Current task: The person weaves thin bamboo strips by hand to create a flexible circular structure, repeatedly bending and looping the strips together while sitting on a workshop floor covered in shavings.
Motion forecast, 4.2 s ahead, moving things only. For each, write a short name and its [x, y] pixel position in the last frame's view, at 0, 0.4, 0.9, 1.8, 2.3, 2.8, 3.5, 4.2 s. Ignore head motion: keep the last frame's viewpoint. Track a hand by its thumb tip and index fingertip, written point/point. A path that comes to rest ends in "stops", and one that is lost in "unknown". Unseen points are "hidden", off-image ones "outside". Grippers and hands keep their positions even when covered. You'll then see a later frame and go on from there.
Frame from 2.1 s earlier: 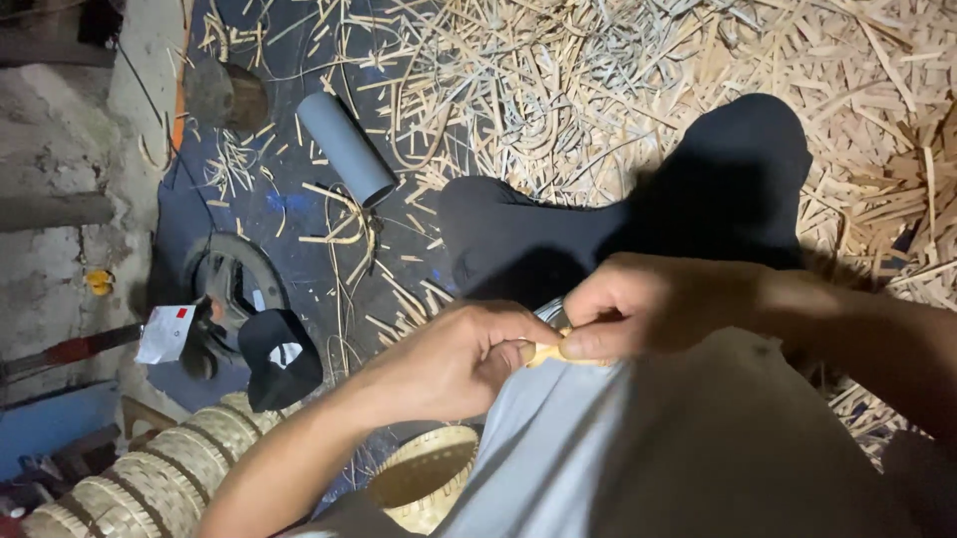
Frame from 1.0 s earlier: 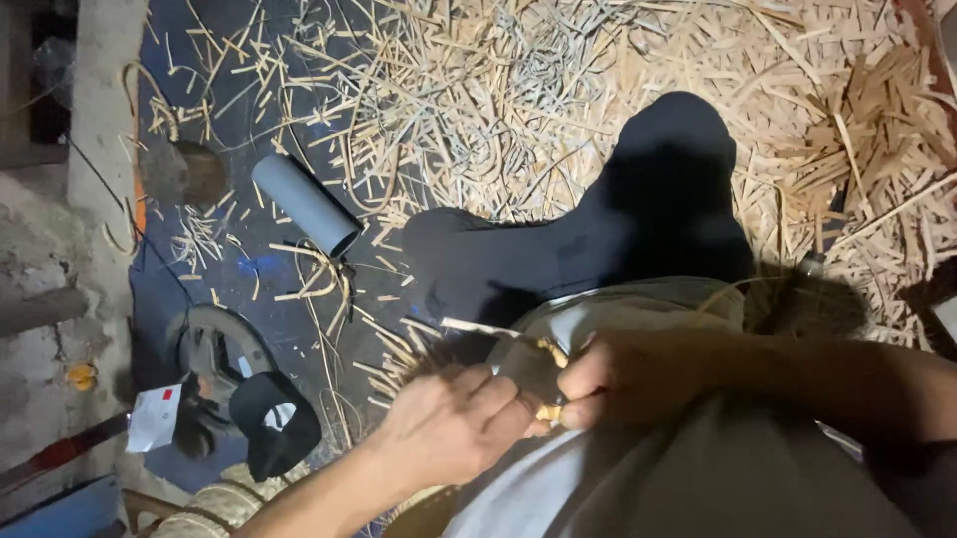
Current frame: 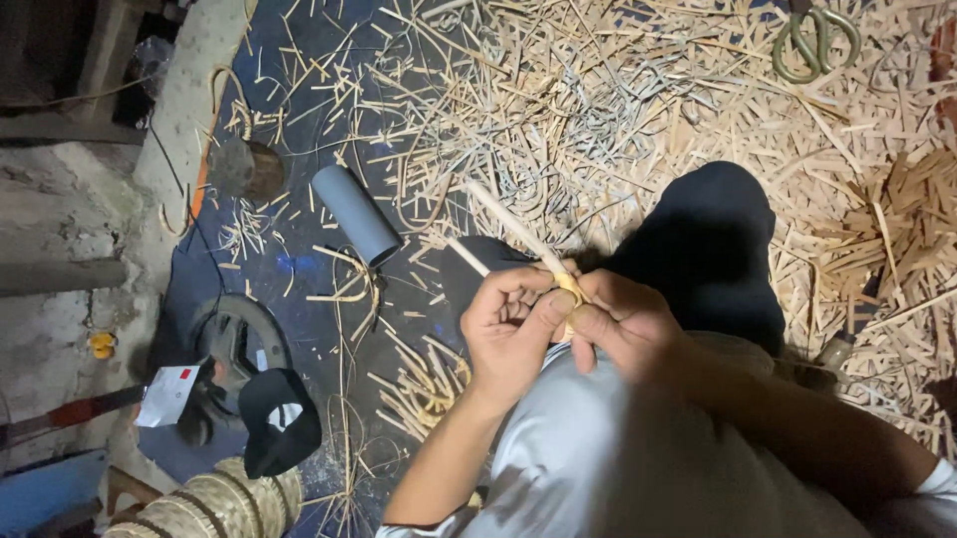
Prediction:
U-shaped bamboo handle wrapped with binding: [562, 284] [550, 282] [471, 334] [515, 315] [493, 258] [476, 227] [526, 224] [500, 214]
left hand: [558, 300]/[545, 283] [539, 287]/[528, 276] [429, 321]/[456, 336] [500, 330]/[502, 319] [454, 241]/[478, 238] [440, 253]/[444, 235] [495, 254]/[484, 226] [469, 234]/[468, 226]
right hand: [576, 314]/[571, 320] [564, 304]/[558, 305] [482, 368]/[484, 356] [527, 340]/[540, 337] [905, 362]/[920, 364] [738, 364]/[743, 366] [802, 387]/[806, 393] [778, 364]/[776, 373]

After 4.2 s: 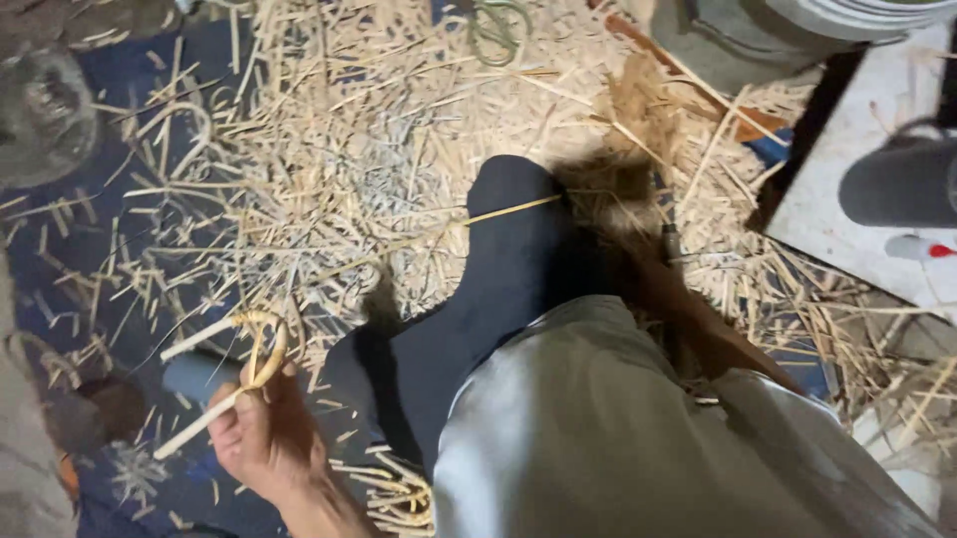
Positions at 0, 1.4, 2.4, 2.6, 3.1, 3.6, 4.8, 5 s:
U-shaped bamboo handle wrapped with binding: [266, 356] [275, 323] [346, 344] [327, 379] [386, 516] hidden hidden hidden
metal scissors with looped handles: [495, 24] [561, 180] [437, 351] [505, 307] [573, 143] [579, 149] stops
left hand: [242, 397]/[240, 388] [288, 361]/[259, 358] [349, 405]/[324, 404] [310, 439]/[292, 439] outside/[338, 535] [376, 481]/[364, 481] [390, 374]/[364, 378] [383, 376]/[361, 379]
right hand: [632, 274]/[637, 281] [541, 206]/[544, 178] [448, 396]/[433, 335] [490, 333]/[495, 282] [554, 166]/[578, 160] [424, 232]/[429, 219] outside outside

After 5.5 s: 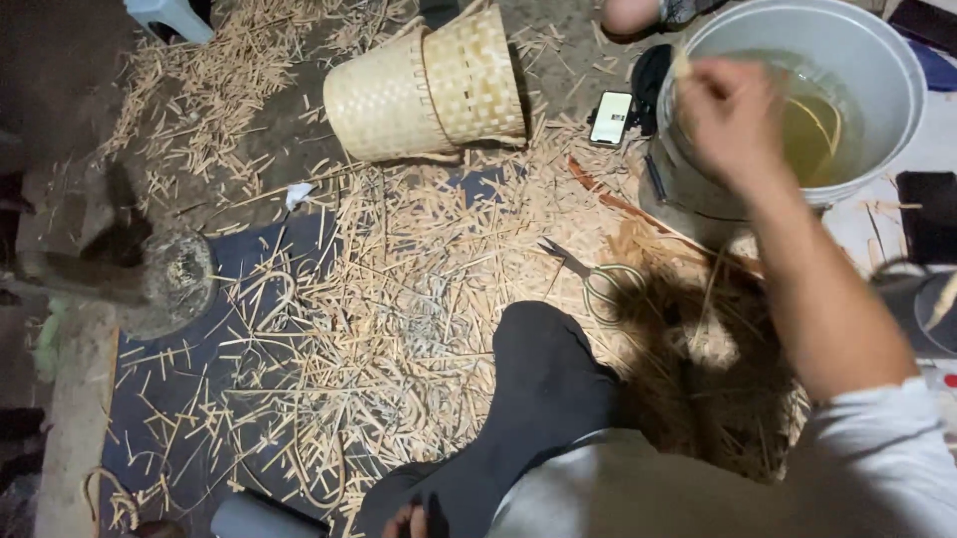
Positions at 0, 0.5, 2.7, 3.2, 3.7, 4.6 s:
long thin bamboo strip: [685, 72] [595, 262] [469, 459] [498, 435] [424, 460] [329, 527]
left hand: [407, 473]/[402, 469] [385, 429]/[398, 424] [382, 494]/[381, 485] outside outside outside
right hand: [676, 104]/[676, 97] [470, 405]/[450, 404] [507, 457]/[508, 445] unknown

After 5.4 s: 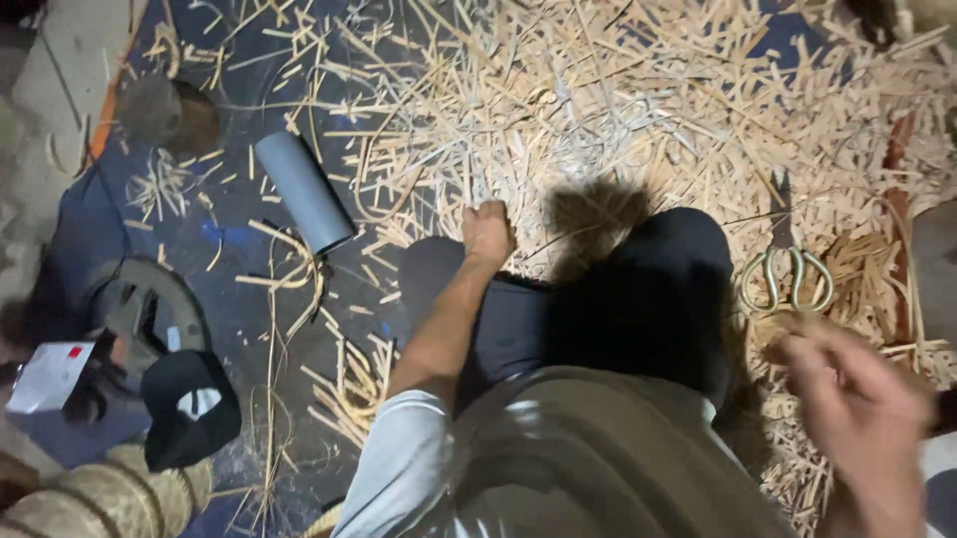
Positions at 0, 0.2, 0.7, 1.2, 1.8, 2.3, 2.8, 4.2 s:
long thin bamboo strip: [800, 323] [889, 307] [654, 269] [569, 272] [582, 272] [566, 283] [521, 264] [563, 286]
bare U-shaped bamboo piece: hidden [489, 208] [516, 199] [512, 238] [526, 235] [505, 253] [434, 190] [535, 288]
bare U-shaped bamboo piece: hidden hidden [536, 187] [538, 211] [549, 200] [538, 228] [512, 181] hidden
left hand: [505, 227]/[501, 211] [513, 244]/[507, 223] [516, 212]/[508, 199] [510, 260]/[501, 219] [524, 279]/[514, 241] [505, 270]/[497, 240] [447, 257]/[440, 233] [480, 328]/[485, 301]
right hand: [797, 340]/[798, 318] [862, 338]/[856, 326] [641, 272]/[645, 246] [553, 289]/[548, 259] [554, 285]/[554, 268] [552, 307]/[542, 291] [508, 270]/[516, 258] [581, 293]/[570, 280]

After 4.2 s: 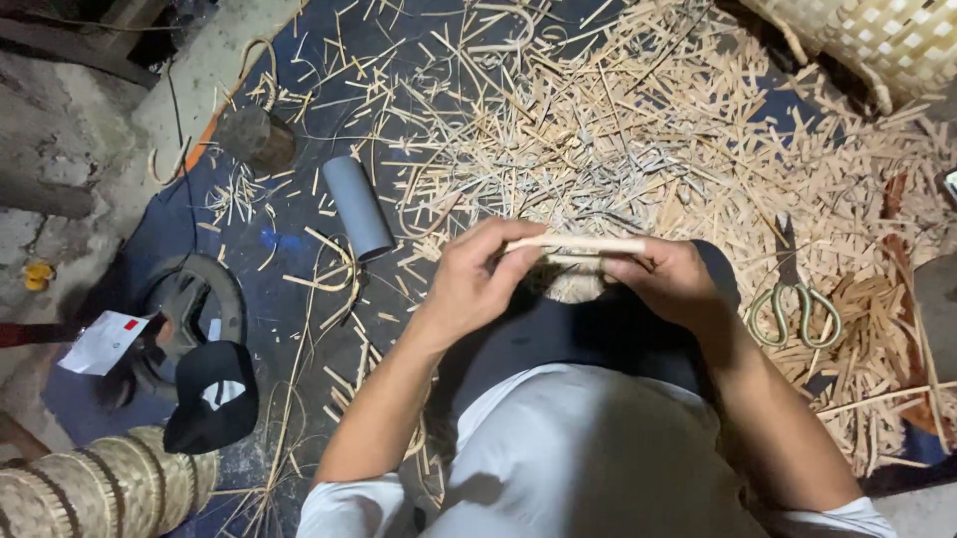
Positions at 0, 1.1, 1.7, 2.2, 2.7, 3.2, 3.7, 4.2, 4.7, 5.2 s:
long thin bamboo strip: [598, 260] [655, 334] [654, 336] [656, 340] [687, 322] [652, 360] [637, 374] [668, 386] [778, 263] [734, 346]
bare U-shaped bamboo piece: [576, 244] [636, 334] [643, 338] [641, 338] [639, 301] [655, 302] [651, 306] [653, 305] [665, 329] [653, 317]
left hand: [532, 251]/[537, 230] [627, 335]/[632, 318] [634, 337]/[638, 321] [634, 338]/[638, 328] [617, 298]/[614, 293] [633, 298]/[627, 295] [628, 301]/[625, 297] [630, 305]/[628, 302] [641, 323]/[641, 319] [630, 308]/[628, 305]
right hand: [614, 265]/[604, 256] [678, 341]/[657, 331] [679, 348]/[650, 336] [680, 348]/[651, 336] [703, 340]/[695, 327] [649, 334]/[644, 355] [640, 342]/[625, 360] [665, 349]/[656, 326] [638, 308]/[642, 331] [741, 391]/[736, 402]

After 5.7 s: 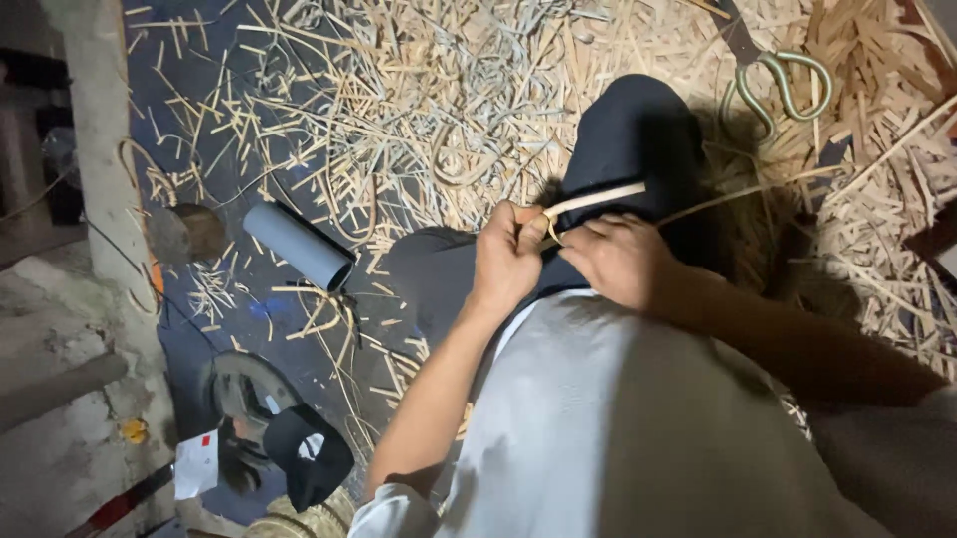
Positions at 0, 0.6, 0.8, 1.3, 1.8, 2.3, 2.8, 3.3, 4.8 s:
long thin bamboo strip: [718, 200] [577, 298] [581, 300] [633, 283] [662, 271] [674, 267] [675, 168] [579, 272] [613, 164]
bare U-shaped bamboo piece: [568, 206] [547, 226] [545, 223] [577, 243] [567, 240] [572, 261] [587, 252] [580, 229] [576, 236]
left hand: [539, 218]/[536, 218] [550, 232]/[540, 242] [546, 231]/[534, 242] [568, 248]/[557, 248] [555, 247]/[542, 249] [556, 269]/[550, 257] [567, 255]/[570, 242] [550, 243]/[554, 234] [550, 245]/[553, 235]
right hand: [566, 255]/[571, 241] [567, 266]/[549, 242] [564, 269]/[556, 253] [577, 230]/[570, 223] [564, 228]/[554, 223] [567, 236]/[565, 233] [558, 241]/[571, 267] [636, 227]/[646, 232] [578, 223]/[590, 241]

